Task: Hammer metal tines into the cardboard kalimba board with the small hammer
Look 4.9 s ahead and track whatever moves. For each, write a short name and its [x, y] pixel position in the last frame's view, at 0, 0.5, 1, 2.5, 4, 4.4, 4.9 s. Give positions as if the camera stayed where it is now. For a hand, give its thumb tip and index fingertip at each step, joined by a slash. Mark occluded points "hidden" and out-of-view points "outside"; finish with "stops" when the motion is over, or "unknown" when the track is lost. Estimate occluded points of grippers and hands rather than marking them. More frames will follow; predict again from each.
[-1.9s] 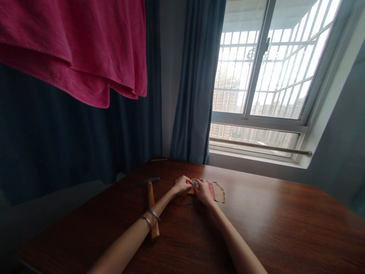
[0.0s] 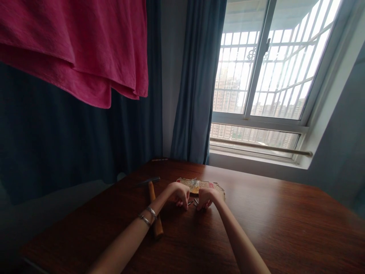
left hand: [186, 212]/[183, 207] [193, 181]/[192, 179] [194, 184]/[196, 184] [192, 179]/[191, 182] [184, 179]/[186, 179] [192, 181]/[197, 177] [200, 179]/[197, 181]

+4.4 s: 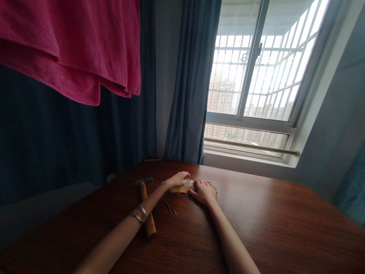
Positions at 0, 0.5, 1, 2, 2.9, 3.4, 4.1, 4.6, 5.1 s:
printed cardboard piece: [192, 188] [194, 188] [194, 187] [234, 211] [239, 220] stops
left hand: [186, 181]/[190, 177] [194, 178]/[191, 180] [195, 179]/[192, 181] [234, 197]/[231, 200] [233, 203]/[228, 205] [233, 206]/[231, 207] [223, 201]/[224, 200] [205, 191]/[206, 190] [173, 192]/[173, 193]
right hand: [192, 190]/[194, 183] [193, 189]/[195, 180] [193, 189]/[196, 179] [235, 197]/[243, 206] [243, 208]/[243, 209] [242, 208]/[242, 210] [243, 209]/[242, 207] [245, 206]/[244, 202] [253, 203]/[250, 203]

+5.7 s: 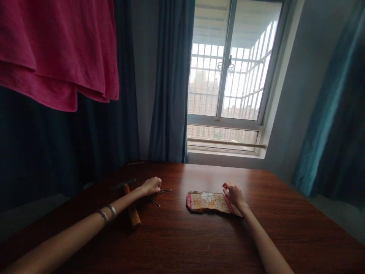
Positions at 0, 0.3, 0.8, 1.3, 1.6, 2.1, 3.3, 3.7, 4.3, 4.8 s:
small wooden-handled hammer: [131, 204] [131, 204] [131, 204] [131, 204] [131, 204] [131, 204] [135, 197] [134, 191] [198, 193] [218, 205]
thin metal tine: hidden [191, 184] [202, 191] [203, 192] [203, 193] hidden [202, 193] stops
left hand: [159, 188]/[160, 188] [191, 185]/[191, 184] [202, 190]/[202, 191] [203, 191]/[203, 191] [203, 193]/[203, 192] [203, 193]/[204, 194] stops
right hand: [226, 188]/[224, 188] [226, 189]/[224, 189] [228, 190]/[225, 189] [227, 192]/[224, 190] [227, 192]/[224, 191] [179, 191]/[177, 186] [137, 211]/[142, 200] [133, 202]/[137, 207] [202, 211]/[207, 221] [218, 225]/[223, 232]

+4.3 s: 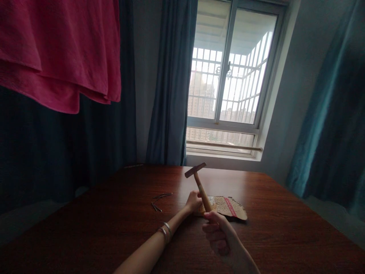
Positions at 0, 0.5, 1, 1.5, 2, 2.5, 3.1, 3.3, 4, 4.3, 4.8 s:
small wooden-handled hammer: [205, 198] [224, 209] [222, 201] [222, 204] [221, 207] stops
right hand: [210, 215]/[215, 226] [225, 229]/[229, 236] [222, 215]/[225, 221] [227, 212]/[225, 224] [228, 215]/[224, 228] [227, 214]/[224, 227] [227, 214]/[224, 227] [226, 213]/[224, 226] [226, 216]/[223, 228] [226, 215]/[223, 227] [227, 217]/[224, 230]

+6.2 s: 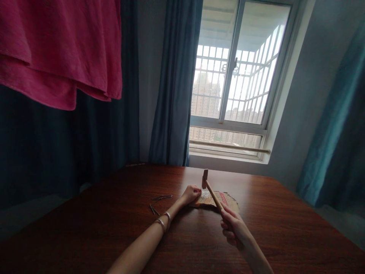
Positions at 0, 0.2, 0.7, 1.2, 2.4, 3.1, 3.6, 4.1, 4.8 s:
small wooden-handled hammer: [218, 204] [217, 201] [216, 203] [217, 203] [217, 201] [217, 204] [214, 207] [240, 209] [256, 217]
left hand: [201, 193]/[201, 196] [202, 193]/[200, 197] [202, 193]/[201, 197] [202, 193]/[201, 197] [201, 193]/[200, 197] [202, 193]/[201, 197] [201, 193]/[200, 197] [194, 188]/[198, 186] [190, 189]/[194, 187]
right hand: [222, 210]/[220, 203] [222, 208]/[219, 201] [222, 210]/[219, 203] [222, 211]/[219, 202] [220, 209]/[218, 200] [220, 211]/[218, 203] [217, 212]/[216, 204] [238, 214]/[239, 205] [257, 222]/[255, 220]

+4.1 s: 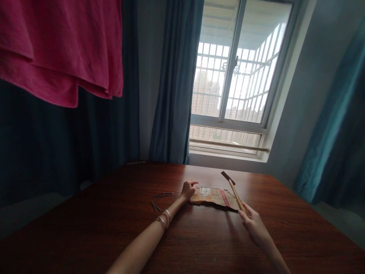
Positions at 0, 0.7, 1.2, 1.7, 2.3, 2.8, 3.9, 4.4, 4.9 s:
small wooden-handled hammer: [241, 205] [255, 213] [255, 214] [256, 218] stops
left hand: [195, 185]/[199, 184] [191, 186]/[195, 185] [189, 187]/[194, 185] [189, 188]/[194, 186] [190, 188]/[194, 186] [188, 184]/[194, 183] [172, 194]/[172, 198] [172, 194]/[172, 197] [185, 198]/[185, 199]
right hand: [239, 210]/[239, 201] [256, 218]/[255, 215] [256, 219]/[258, 220] [258, 224]/[263, 228] [216, 195]/[215, 191] [214, 196]/[212, 196] [215, 197]/[212, 196] [215, 197]/[212, 196] [212, 194]/[210, 193]

